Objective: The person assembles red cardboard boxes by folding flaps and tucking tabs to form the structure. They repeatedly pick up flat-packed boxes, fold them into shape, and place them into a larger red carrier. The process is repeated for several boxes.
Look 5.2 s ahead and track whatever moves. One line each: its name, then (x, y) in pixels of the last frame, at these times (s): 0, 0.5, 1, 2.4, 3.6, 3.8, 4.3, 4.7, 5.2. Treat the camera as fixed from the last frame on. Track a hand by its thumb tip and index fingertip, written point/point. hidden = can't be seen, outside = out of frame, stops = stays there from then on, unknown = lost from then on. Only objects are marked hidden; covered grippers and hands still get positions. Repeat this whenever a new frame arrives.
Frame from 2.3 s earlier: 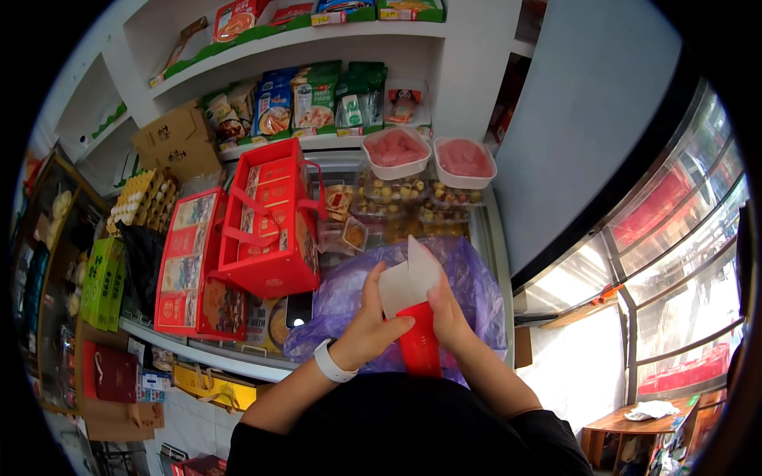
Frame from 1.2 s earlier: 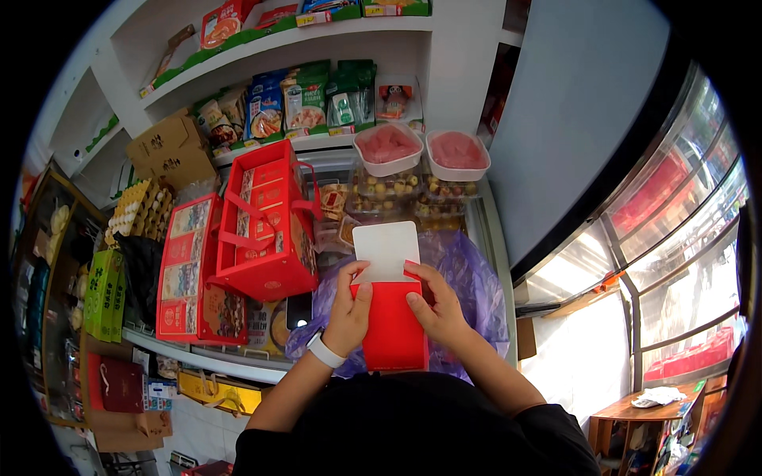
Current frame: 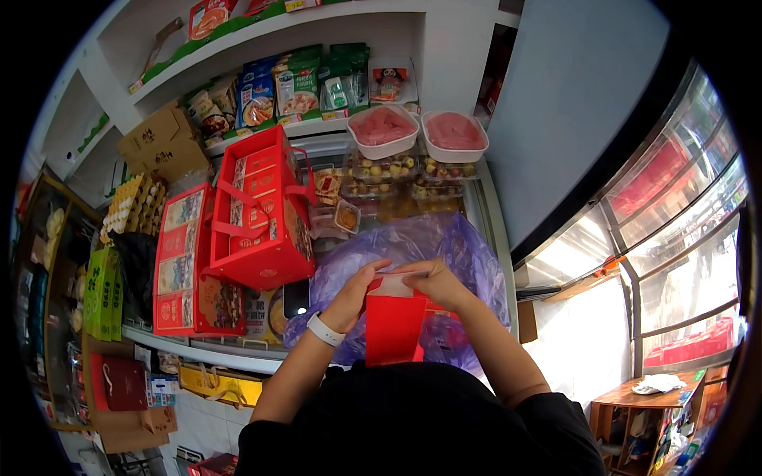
red cardboard gift box: (394, 324) (393, 319) (392, 324) (376, 307) (317, 292) (303, 294) (333, 288) (364, 322) (368, 323)
golden pastry in clear wrapper: (346, 217) (346, 217) (346, 217) (346, 217) (349, 220) (350, 229) (341, 241) (368, 303) hidden
left hand: (374, 271)/(389, 264) (380, 285)/(385, 273) (383, 287)/(388, 280) (372, 268)/(371, 244) (318, 313)/(300, 281) (305, 312)/(274, 280) (330, 306)/(309, 268) (354, 333)/(344, 295) (354, 322)/(336, 283)
right hand: (405, 284)/(392, 270) (401, 292)/(393, 274) (401, 292)/(394, 280) (399, 276)/(378, 253) (354, 239)/(360, 217) (346, 236)/(350, 212) (368, 237)/(353, 214) (395, 310)/(371, 285) (385, 301)/(373, 279)

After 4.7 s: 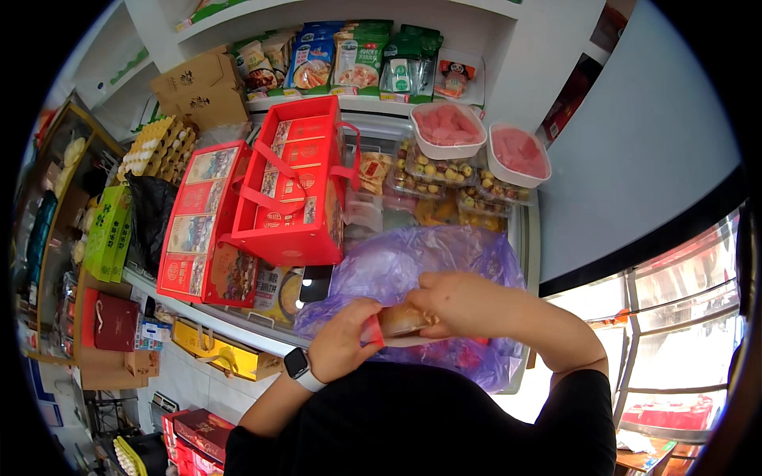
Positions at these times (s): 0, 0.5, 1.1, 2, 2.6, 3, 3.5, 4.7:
red cardboard gift box: (393, 337) (396, 339) (400, 342) (408, 338) (408, 339) (409, 339) (412, 337) (408, 327)
left hand: (378, 345)/(378, 306) (380, 333)/(370, 286) (376, 298)/(389, 302) (397, 289)/(402, 282) (395, 290)/(397, 285) (394, 290)/(398, 288) (395, 286)/(401, 282) (400, 342)/(406, 273)
right hand: (430, 334)/(410, 302) (418, 318)/(410, 291) (418, 302)/(414, 290) (420, 283)/(419, 290) (421, 284)/(417, 285) (421, 285)/(412, 287) (419, 289)/(414, 289) (425, 292)/(413, 266)

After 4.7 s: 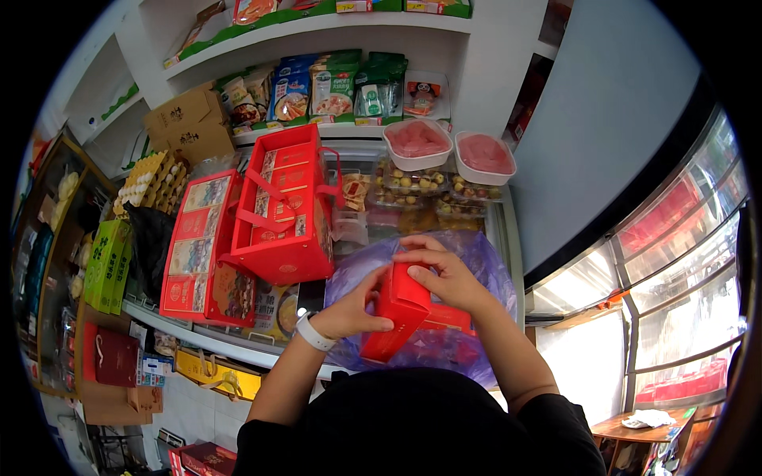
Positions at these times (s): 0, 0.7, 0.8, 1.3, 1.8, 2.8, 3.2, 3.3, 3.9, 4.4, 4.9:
red cardboard gift box: (396, 309) (376, 289) (370, 288) (292, 243) (260, 181) (259, 217) (271, 223) stops
red cardboard gift box: (449, 319) (449, 319) (449, 319) (449, 319) (449, 319) (449, 319) (443, 331) (441, 331) (435, 323) (417, 277) (402, 299)
left hand: (392, 326)/(392, 269) (397, 318)/(361, 261) (393, 315)/(357, 260) (333, 274)/(302, 231) (272, 214)/(273, 189) (237, 220)/(240, 195) (280, 262)/(290, 242) (294, 273)/(304, 253) (380, 318)/(377, 293) (396, 266)/(398, 247) (400, 281)/(404, 279)
right hand: (409, 279)/(396, 258) (388, 300)/(395, 257) (381, 298)/(389, 255) (329, 276)/(352, 223) (312, 232)/(317, 171) (293, 227)/(295, 211) (427, 334)/(435, 305) (430, 331)/(436, 304) (445, 320)/(450, 308) (474, 266)/(479, 249) (444, 284)/(449, 277)

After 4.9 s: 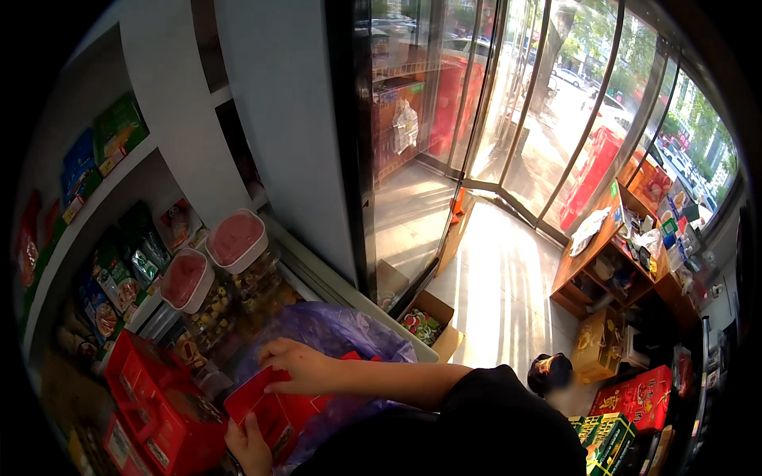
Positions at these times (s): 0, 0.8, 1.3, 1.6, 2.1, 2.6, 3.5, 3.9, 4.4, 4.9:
red cardboard gift box: (276, 411) (281, 449) (285, 447) (286, 443) (267, 442) (246, 389) (258, 387) (265, 388) (259, 414) (248, 406)
left hand: (248, 413)/(251, 407) (290, 430)/(295, 423) (290, 432)/(295, 426) (295, 436)/(299, 429) (233, 422)/(234, 419) (220, 396)/(221, 400) (256, 410)/(246, 388) (259, 411)/(250, 392) (247, 418)/(208, 403) (203, 421)/(173, 406)
right hand: (272, 389)/(271, 379) (294, 447)/(286, 440) (297, 437)/(276, 428) (306, 447)/(278, 436) (294, 418)/(261, 419) (243, 376)/(240, 354) (257, 399)/(251, 381) (263, 403)/(251, 381) (258, 421)/(220, 376) (259, 426)/(236, 379)

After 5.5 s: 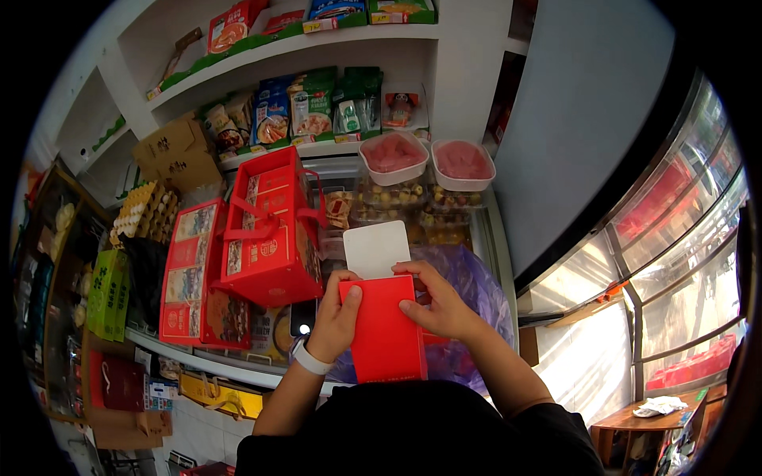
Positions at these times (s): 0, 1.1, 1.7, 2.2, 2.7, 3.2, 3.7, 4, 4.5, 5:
red cardboard gift box: (386, 327) (389, 322) (389, 325) (396, 336) (402, 339) (404, 340) (405, 339) (402, 331) (400, 333) (394, 322)
left hand: (355, 286)/(358, 282) (355, 257)/(361, 255) (361, 265)/(372, 263) (365, 281)/(382, 284) (373, 293)/(386, 293) (385, 295)/(393, 292) (384, 306)/(389, 286) (375, 298)/(383, 281) (371, 298)/(378, 286) (359, 285)/(366, 280)
right hand: (403, 303)/(399, 268) (395, 256)/(384, 247) (400, 274)/(384, 263) (395, 296)/(388, 289) (402, 299)/(399, 295) (406, 298)/(404, 296) (411, 299)/(404, 291) (412, 304)/(401, 282) (407, 302)/(407, 287) (396, 295)/(401, 273)

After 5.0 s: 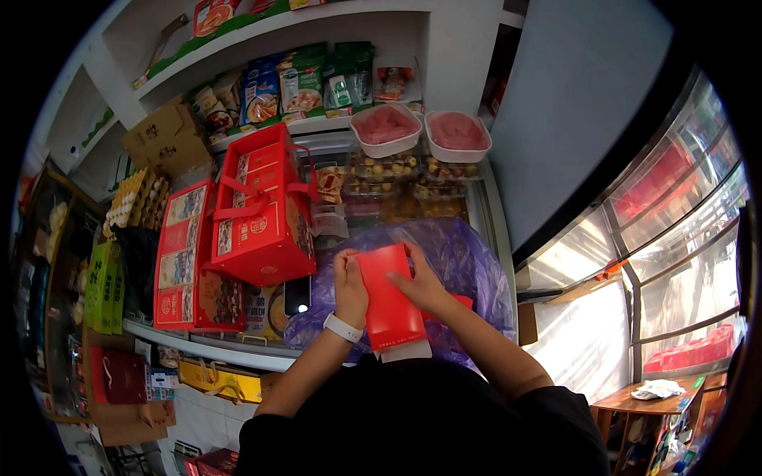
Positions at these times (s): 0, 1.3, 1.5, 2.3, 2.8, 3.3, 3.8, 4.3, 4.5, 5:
red cardboard gift box: (389, 297) (345, 306) (332, 292) (323, 276) (360, 322) (369, 330) (353, 325) (363, 333) stops
white translucent snack packet: (329, 221) (329, 221) (329, 221) (339, 182) (355, 269) hidden hidden hidden (357, 318) hidden
left hand: (352, 259)/(359, 254) (331, 308)/(324, 289) (326, 311)/(315, 293) (311, 304)/(325, 290) (343, 333)/(335, 328) (352, 342)/(337, 317) (333, 305)/(317, 285) (347, 339)/(343, 323) (348, 341)/(346, 325) (345, 336)/(338, 321)
right hand: (390, 269)/(395, 246) (356, 252)/(360, 233) (333, 238)/(332, 216) (352, 197)/(348, 185) (394, 284)/(375, 258) (396, 312)/(374, 310) (371, 288)/(366, 269) (378, 325)/(371, 307) (378, 326)/(372, 305) (370, 328)/(368, 314)

